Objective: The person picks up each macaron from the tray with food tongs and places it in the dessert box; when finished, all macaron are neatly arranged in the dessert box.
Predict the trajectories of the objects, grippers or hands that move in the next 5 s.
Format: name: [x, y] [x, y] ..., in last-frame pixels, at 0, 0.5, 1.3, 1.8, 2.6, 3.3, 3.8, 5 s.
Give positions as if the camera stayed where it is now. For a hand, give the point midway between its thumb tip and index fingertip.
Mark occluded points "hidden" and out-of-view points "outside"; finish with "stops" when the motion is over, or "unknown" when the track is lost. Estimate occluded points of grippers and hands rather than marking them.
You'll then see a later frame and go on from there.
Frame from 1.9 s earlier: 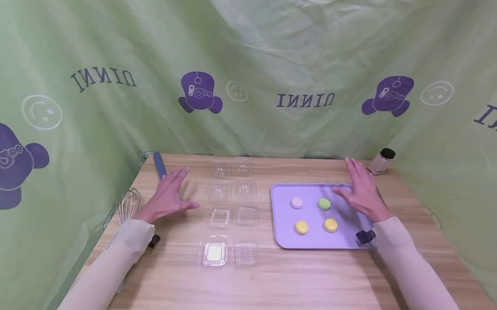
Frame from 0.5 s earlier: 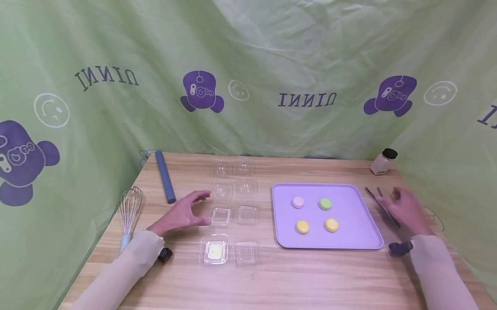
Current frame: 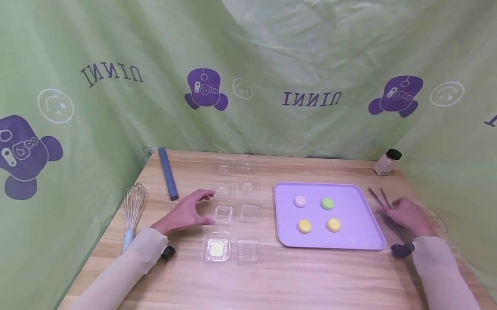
metal food tongs: [386, 206] [386, 204] [389, 197] [394, 184] [355, 171] [319, 192] [317, 200] [319, 189]
pink macaron: [300, 201] [300, 201] [300, 201] [300, 201] [300, 201] [300, 201] [300, 201] [302, 186]
right hand: [391, 209] [389, 211] [397, 201] [398, 186] [361, 175] [323, 196] [323, 203] [324, 194]

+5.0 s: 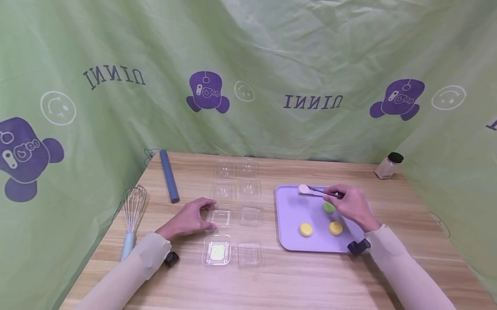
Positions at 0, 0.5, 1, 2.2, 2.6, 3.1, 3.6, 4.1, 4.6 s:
metal food tongs: [321, 192] [317, 175] [294, 168] [236, 189] [231, 204] [231, 212] [231, 212] [232, 211] [235, 203]
pink macaron: [304, 189] [298, 169] [273, 164] [218, 190] [216, 208] [218, 217] stops
right hand: [326, 196] [322, 178] [298, 171] [240, 190] [235, 205] [234, 214] [235, 214] [236, 213] [238, 205]

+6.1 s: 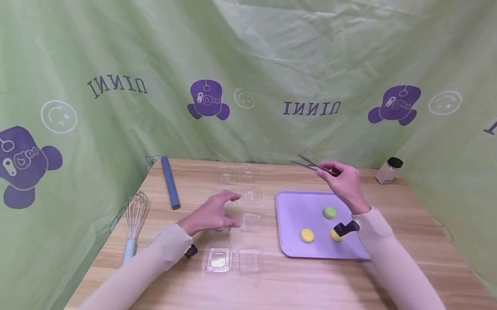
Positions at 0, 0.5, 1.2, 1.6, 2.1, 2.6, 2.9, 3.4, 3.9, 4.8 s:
metal food tongs: [315, 166] [334, 175] [342, 195] [346, 208] [348, 215] [346, 214] [345, 213] [348, 201] [339, 186] [297, 182]
green macaron: [330, 212] [330, 212] [330, 212] [330, 212] [330, 212] [330, 210] [330, 209] [332, 195] [322, 177] [278, 176]
left hand: [240, 212] [246, 217] stops
right hand: [320, 168] [339, 177] [347, 200] [351, 212] [352, 220] [350, 218] [350, 217] [353, 204] [344, 188] [300, 184]

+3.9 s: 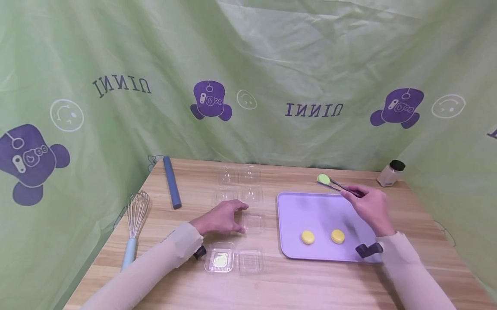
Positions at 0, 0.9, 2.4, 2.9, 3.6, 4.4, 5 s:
metal food tongs: [340, 188] [298, 183] [266, 216] [263, 219] [264, 217] [272, 205] [316, 194]
green macaron: [323, 179] [279, 177] [251, 217] [249, 222] stops
left hand: [247, 221] [247, 221] [247, 221] [247, 221] [247, 221] [238, 210] [218, 243]
right hand: [345, 190] [301, 185] [269, 218] [266, 222] [268, 221] [276, 208] [320, 197]

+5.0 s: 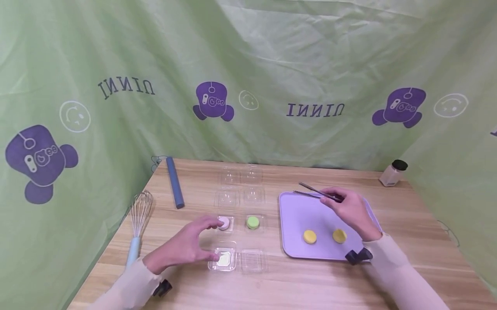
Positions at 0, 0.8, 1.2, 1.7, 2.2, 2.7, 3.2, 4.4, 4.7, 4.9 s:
metal food tongs: [318, 194] [343, 210] [333, 228] [330, 235] [329, 235] [328, 235] [332, 220] [304, 198] [287, 208] [273, 217]
yellow macaron: [310, 236] [310, 236] [310, 236] [310, 236] [309, 235] [309, 235] [311, 215] [280, 191] [263, 202] [248, 215]
left hand: [221, 242] [220, 258] stops
right hand: [322, 197] [346, 213] [337, 231] [335, 238] [333, 239] [333, 238] [336, 222] [306, 200] [290, 211] [275, 220]

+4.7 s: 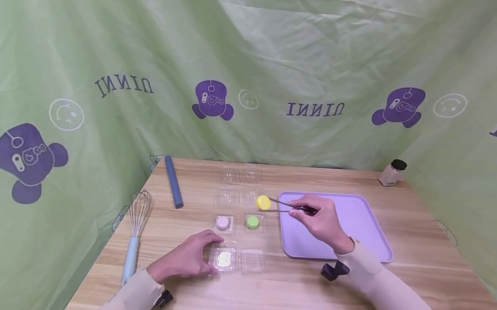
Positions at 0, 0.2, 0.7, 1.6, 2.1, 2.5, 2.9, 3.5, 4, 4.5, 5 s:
metal food tongs: [287, 208] [273, 217] [245, 242] [238, 254] [237, 253] [239, 250] [244, 241] [263, 217] [298, 192] [332, 187] [351, 191]
yellow macaron: [263, 202] [248, 215] [224, 247] [221, 259] [221, 258] [223, 257] [223, 257] [223, 257] [223, 257] hidden hidden
left hand: [220, 259] [220, 259] [219, 259] [220, 259] [220, 259] [219, 259] [220, 259] [222, 250] [241, 252] [244, 256] [246, 258]
right hand: [290, 211] [276, 220] [250, 244] [241, 255] [240, 254] [241, 252] [248, 242] [267, 219] [301, 195] [336, 190] [356, 195]

